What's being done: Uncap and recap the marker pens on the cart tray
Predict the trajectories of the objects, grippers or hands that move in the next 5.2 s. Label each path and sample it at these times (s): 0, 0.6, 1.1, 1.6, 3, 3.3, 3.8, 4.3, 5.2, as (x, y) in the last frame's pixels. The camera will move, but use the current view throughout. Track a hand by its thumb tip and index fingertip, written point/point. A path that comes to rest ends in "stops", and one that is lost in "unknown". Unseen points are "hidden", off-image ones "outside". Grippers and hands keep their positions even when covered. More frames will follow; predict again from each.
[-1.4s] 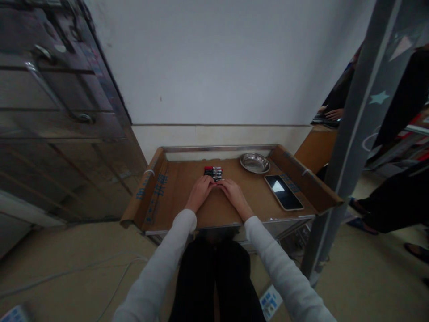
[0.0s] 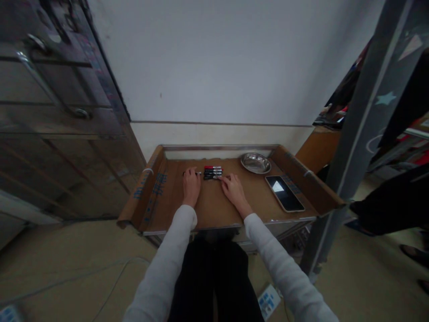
black marker pen: (212, 177) (212, 177) (213, 178) (213, 180) (198, 176) (188, 176) stops
black marker pen: (212, 174) (212, 174) (212, 174) (212, 174) (212, 174) (212, 174) (212, 174) (213, 174) (216, 182)
left hand: (198, 174)/(198, 170) (210, 183)/(211, 182) (213, 183)/(214, 182) (216, 183)/(218, 183) (204, 177)/(204, 175) (193, 177)/(197, 174) (209, 179)/(209, 177) (211, 178)/(212, 179) (218, 184)/(216, 182)
right hand: (223, 182)/(219, 179) (221, 182)/(221, 182) (221, 183)/(220, 183) (220, 183)/(216, 183) (220, 187)/(218, 169) (224, 179)/(219, 175) (221, 179)/(221, 178) (217, 178)/(214, 179) (226, 182)/(224, 182)

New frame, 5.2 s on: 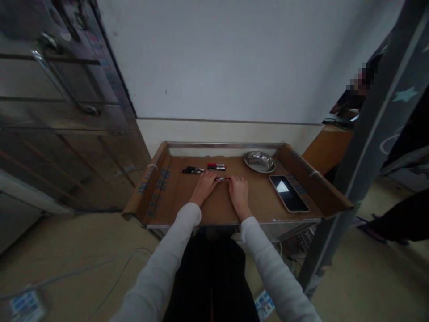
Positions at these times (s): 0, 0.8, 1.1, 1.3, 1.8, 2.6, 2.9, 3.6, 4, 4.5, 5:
black marker pen: (219, 179) (195, 176) (193, 174) stops
black marker pen: (217, 168) (217, 168) (217, 168) (217, 168) (217, 171) (219, 177) (220, 179) stops
left hand: (220, 181)/(219, 180) (198, 175)/(200, 174) unknown
right hand: (229, 180)/(227, 179) (226, 179)/(221, 171) (226, 175)/(224, 171) (225, 175)/(225, 173) (223, 175)/(221, 175) (236, 178)/(233, 177) (229, 178)/(225, 177) (233, 176)/(229, 174) (230, 174)/(226, 172) stops

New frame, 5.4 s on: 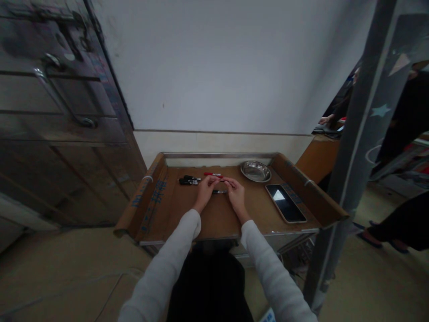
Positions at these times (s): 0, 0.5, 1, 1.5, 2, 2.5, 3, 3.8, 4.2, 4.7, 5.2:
black marker pen: (217, 191) (217, 192) (217, 186) (191, 186) stops
red marker pen: (212, 174) (212, 174) (212, 174) (212, 174) (212, 174) (213, 173) (212, 173) (215, 190) (211, 191) (189, 188) (190, 189)
left hand: (219, 181)/(219, 181) (221, 192)/(219, 185) (218, 188)/(218, 186) (194, 187)/(195, 186) (205, 186)/(207, 182) (211, 179)/(212, 179) (216, 181)/(218, 181) (218, 190)/(217, 189) (213, 193)/(215, 191) (194, 191)/(198, 186) (207, 201)/(211, 202)
right hand: (226, 182)/(222, 180) (227, 184)/(223, 183) (226, 187)/(222, 181) (225, 188)/(222, 177) (224, 183)/(222, 179) (223, 182)/(223, 181) (224, 181)/(220, 180) (231, 191)/(228, 191) (221, 198)/(217, 184) (222, 198)/(218, 191) (224, 205)/(222, 194)

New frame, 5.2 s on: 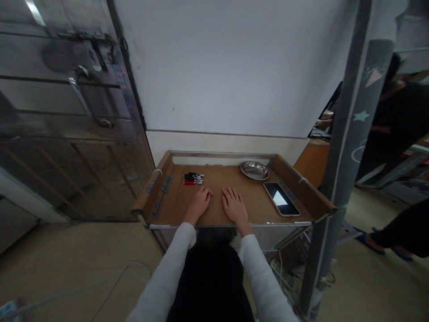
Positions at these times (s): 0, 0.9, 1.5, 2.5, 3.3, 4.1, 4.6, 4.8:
black marker pen: (193, 181) (193, 181) (193, 181) (193, 181) (193, 181) (194, 181) (211, 180) (214, 178)
red marker pen: (194, 183) (209, 185) (219, 172) stops
left hand: (209, 194)/(212, 195) (209, 186)/(210, 186) (215, 172)/(216, 169) (210, 177)/(213, 175) (216, 179)/(216, 179) (193, 184)/(193, 181) (212, 179)/(213, 177) (214, 177)/(215, 171)
right hand: (224, 199)/(223, 190) (221, 187)/(220, 181) (224, 170)/(222, 181) (219, 179)/(214, 176) (222, 179)/(221, 180) (216, 179)/(217, 179) (216, 177)/(213, 180) (219, 176)/(216, 178)

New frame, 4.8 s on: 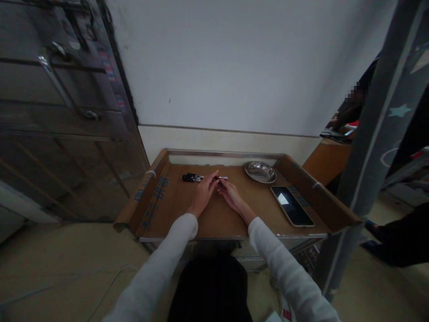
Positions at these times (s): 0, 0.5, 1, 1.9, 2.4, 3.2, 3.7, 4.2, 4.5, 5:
black marker pen: (192, 180) (192, 180) (192, 180) (192, 180) (192, 180) (192, 181) (200, 186) (221, 183) stops
left hand: (217, 181)/(218, 173) (202, 173)/(202, 171) (213, 183)/(216, 181) (219, 194)/(224, 196) (215, 186)/(216, 186) (193, 182)/(195, 179) (205, 187)/(202, 186) (217, 188)/(221, 179) (217, 189)/(223, 180) (216, 187)/(218, 185)
right hand: (222, 180)/(218, 181) (224, 179)/(219, 180) (232, 181)/(228, 181) (218, 204)/(217, 201) (227, 191)/(224, 190) (226, 186)/(223, 186) (224, 186)/(220, 187) (228, 183)/(225, 183) (227, 183)/(223, 182) (230, 184)/(229, 182)

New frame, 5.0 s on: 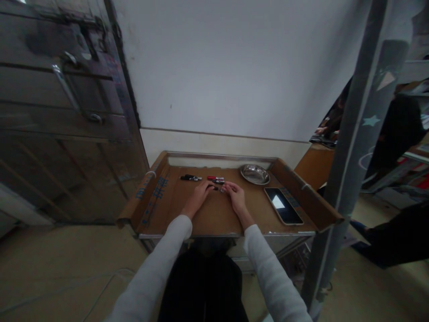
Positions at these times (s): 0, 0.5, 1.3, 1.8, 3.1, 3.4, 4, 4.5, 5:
black marker pen: (190, 179) (190, 179) (190, 179) (188, 180) (209, 186) (214, 196) (214, 188) stops
left hand: (212, 187)/(215, 185) (208, 185)/(213, 183) (210, 185)/(213, 185) (191, 184)/(193, 180) (203, 183)/(202, 179) (207, 192)/(206, 193) (212, 184)/(213, 185) (212, 189)/(214, 188) (196, 179)/(196, 172)
right hand: (225, 185)/(225, 183) (214, 193)/(210, 188) (224, 187)/(224, 186) (214, 190)/(213, 189) (220, 189)/(217, 187) (225, 188)/(225, 186) (217, 194)/(214, 191) (224, 190)/(222, 190) (226, 188)/(225, 189)

